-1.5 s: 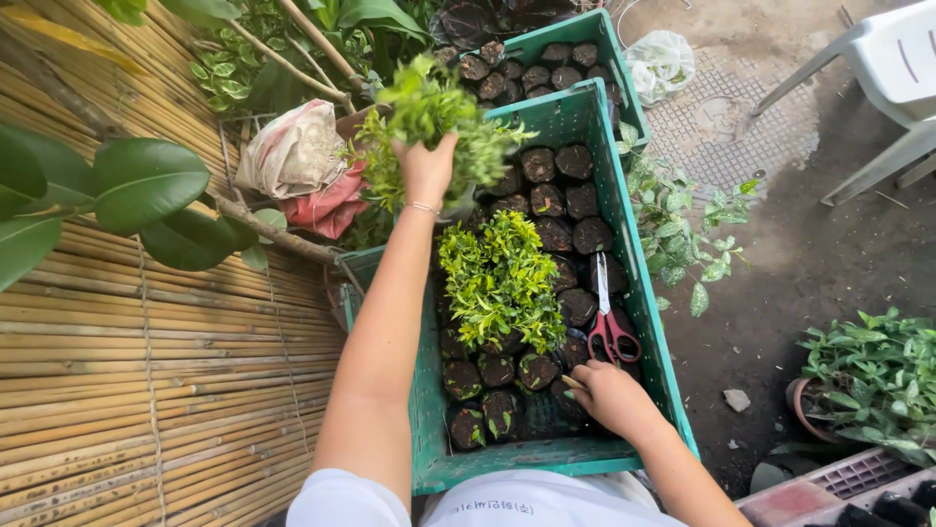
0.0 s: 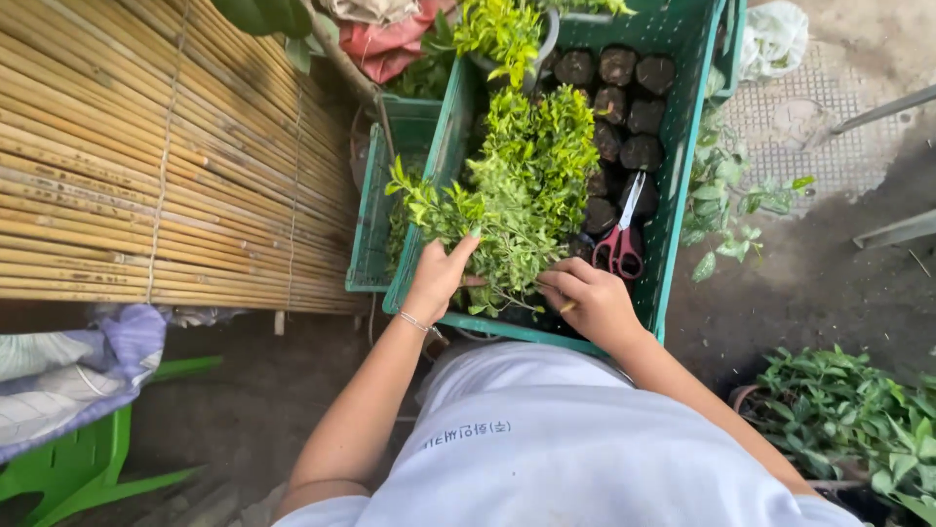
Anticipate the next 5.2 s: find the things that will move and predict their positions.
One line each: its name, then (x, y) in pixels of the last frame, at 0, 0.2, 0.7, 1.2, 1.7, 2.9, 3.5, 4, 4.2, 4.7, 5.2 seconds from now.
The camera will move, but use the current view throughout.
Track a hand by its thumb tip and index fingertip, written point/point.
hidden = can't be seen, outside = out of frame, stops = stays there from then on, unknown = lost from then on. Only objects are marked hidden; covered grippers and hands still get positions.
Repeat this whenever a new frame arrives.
bunch of green leafy cuttings: (490, 231) (475, 255) (443, 263) (449, 283) (327, 330) stops
single leafy green sprig: hidden hidden (525, 308) (523, 219) (508, 250) (509, 150) (511, 159) (500, 160) (499, 167) (498, 191) (515, 170)
small wooden stick: (567, 307) (567, 302) (639, 299) (651, 265) (632, 260) (554, 249) (527, 254) hidden hidden hidden hidden
left hand: (478, 237)/(478, 242) (475, 265)/(455, 259) (494, 271)/(495, 253) (470, 263)/(468, 250) (471, 260)/(469, 241) (506, 230)/(524, 237) (493, 235)/(506, 241) (499, 236)/(509, 239) (497, 234)/(487, 215) (496, 224)/(509, 229) (513, 240)/(515, 255)
right hand: (545, 294)/(544, 278) (547, 299)/(538, 284) (608, 305)/(600, 296) (611, 251)/(603, 253) (589, 250)/(583, 245) (559, 245)/(541, 209) (526, 223)/(520, 196) (528, 222)/(516, 203) (529, 218)/(521, 203) (525, 220)/(517, 202) (541, 225)/(565, 211)

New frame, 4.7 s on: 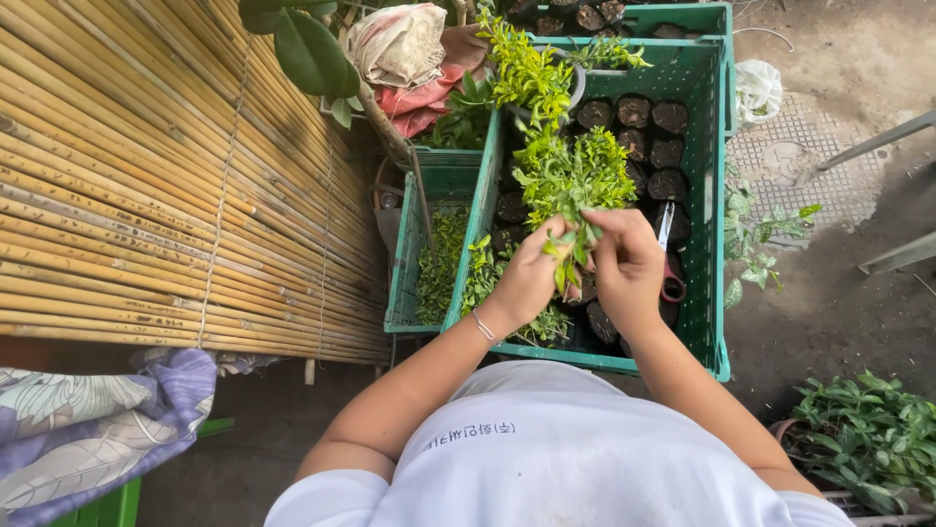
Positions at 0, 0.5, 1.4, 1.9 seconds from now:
single leafy green sprig: (570, 205) (587, 185) (595, 191) (536, 182)
small wooden stick: hidden hidden (648, 228) (583, 242)
left hand: (571, 235)/(580, 240) (588, 249)/(589, 264) (579, 277)/(581, 262) (539, 266)/(543, 250)
right hand: (597, 230)/(591, 213) (614, 233)/(637, 218) (632, 234)/(629, 220) (558, 257)/(552, 244)

